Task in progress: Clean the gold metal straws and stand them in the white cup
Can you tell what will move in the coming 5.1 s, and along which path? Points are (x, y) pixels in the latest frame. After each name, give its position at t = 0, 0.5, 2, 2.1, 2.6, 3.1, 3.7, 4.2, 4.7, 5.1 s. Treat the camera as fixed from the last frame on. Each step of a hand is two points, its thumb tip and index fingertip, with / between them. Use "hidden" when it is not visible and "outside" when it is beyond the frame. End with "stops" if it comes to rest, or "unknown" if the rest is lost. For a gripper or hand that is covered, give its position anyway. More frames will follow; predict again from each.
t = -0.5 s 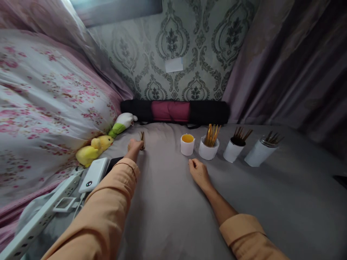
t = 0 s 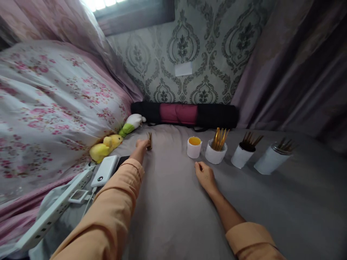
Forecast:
gold metal spoon straw: hidden hidden (174, 156) (174, 157) (186, 160) (197, 156) (191, 167) (195, 167) (202, 166) (201, 165)
right hand: (197, 163)/(196, 169) (196, 163)/(195, 168) (194, 164)/(193, 167) (194, 164)/(193, 167) (192, 161)/(189, 163) (198, 157)/(191, 161) (195, 155)/(193, 158) (199, 157)/(196, 161) (205, 157)/(202, 160) (203, 155)/(201, 158)

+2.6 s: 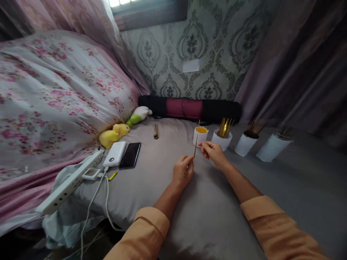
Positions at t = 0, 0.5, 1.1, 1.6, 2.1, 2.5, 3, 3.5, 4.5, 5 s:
gold metal spoon straw: (196, 142) (206, 138) (201, 148) (205, 148) (212, 146) (210, 145) (210, 141) (207, 142) (211, 112) (205, 119)
left hand: (193, 161)/(197, 156) (195, 165)/(200, 161) (194, 164)/(199, 161) (201, 165)/(204, 163) (204, 160)/(205, 160) (203, 162)/(205, 160) (203, 162)/(205, 160) (202, 162)/(203, 160) (196, 157)/(199, 158) (196, 157)/(199, 158)
right hand: (203, 142)/(198, 146) (208, 139)/(200, 144) (205, 136)/(202, 141) (209, 139)/(205, 144) (215, 139)/(211, 143) (213, 137)/(210, 142) (215, 128)/(213, 132) (210, 125)/(209, 130) (220, 94)/(218, 99) (208, 106)/(207, 110)

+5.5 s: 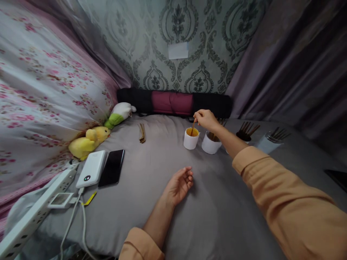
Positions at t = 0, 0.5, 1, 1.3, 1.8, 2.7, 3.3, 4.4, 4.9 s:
left hand: (187, 169)/(191, 168) (187, 169)/(191, 168) (187, 169)/(191, 168) (187, 168)/(191, 168) (187, 169)/(191, 168) (187, 169)/(191, 168) (187, 170)/(190, 168) (183, 167)/(186, 166) (172, 156)/(174, 156)
right hand: (196, 114)/(194, 118) (195, 117)/(192, 121) (195, 118)/(192, 121) (195, 118)/(191, 121) (195, 119)/(192, 122) (200, 116)/(197, 118) (197, 122)/(193, 126) (191, 155)/(188, 159) (191, 156)/(188, 160)

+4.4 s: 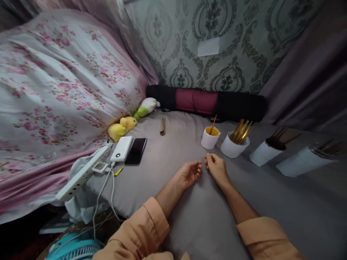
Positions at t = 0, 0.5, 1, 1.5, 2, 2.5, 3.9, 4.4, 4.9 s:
left hand: (198, 163)/(201, 162) (188, 151)/(190, 151) (174, 139)/(174, 140) (162, 135)/(163, 134) (163, 135)/(164, 134) (163, 134)/(164, 133) (171, 134)/(171, 134) (171, 134)/(172, 134) (173, 133)/(174, 132)

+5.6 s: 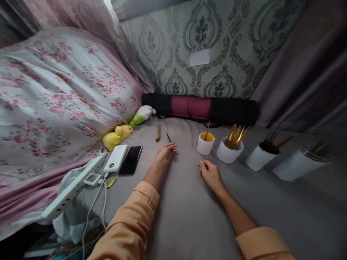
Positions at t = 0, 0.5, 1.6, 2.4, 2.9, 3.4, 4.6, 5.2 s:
gold metal spoon straw: (170, 139) (176, 143) (192, 155) (206, 163) (206, 167) (207, 167) (207, 162) (209, 163)
left hand: (174, 146)/(175, 143) (181, 153)/(182, 150) (196, 174)/(199, 169) (205, 184)/(210, 180) (208, 188)/(213, 184) (204, 183)/(211, 184) (200, 181)/(203, 177) (202, 183)/(204, 176)
right hand: (201, 162)/(198, 166) (200, 162)/(198, 166) (203, 158)/(200, 161) (207, 155)/(203, 160) (205, 158)/(206, 163) (205, 158)/(204, 162) (207, 157)/(204, 161) (210, 156)/(207, 158)

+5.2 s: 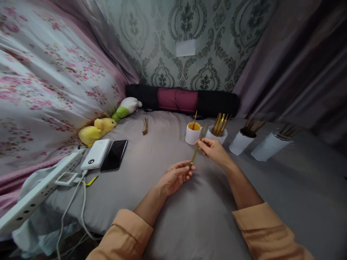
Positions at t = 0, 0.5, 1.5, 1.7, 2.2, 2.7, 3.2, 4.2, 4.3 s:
gold metal spoon straw: (197, 148) (202, 148) (201, 148) (199, 146) (202, 137) (208, 122) (210, 113) (198, 120) (198, 120)
left hand: (191, 168)/(192, 162) (192, 169)/(194, 164) (189, 167)/(190, 163) (187, 166)/(188, 162) (184, 163)/(187, 160) (183, 161)/(185, 160) stops
right hand: (198, 141)/(195, 145) (210, 133)/(205, 135) (215, 128)/(212, 131) (211, 126)/(209, 129) (216, 114)/(214, 120) (225, 97)/(222, 104) (224, 93)/(221, 98) (202, 107)/(200, 110) (201, 108)/(199, 111)

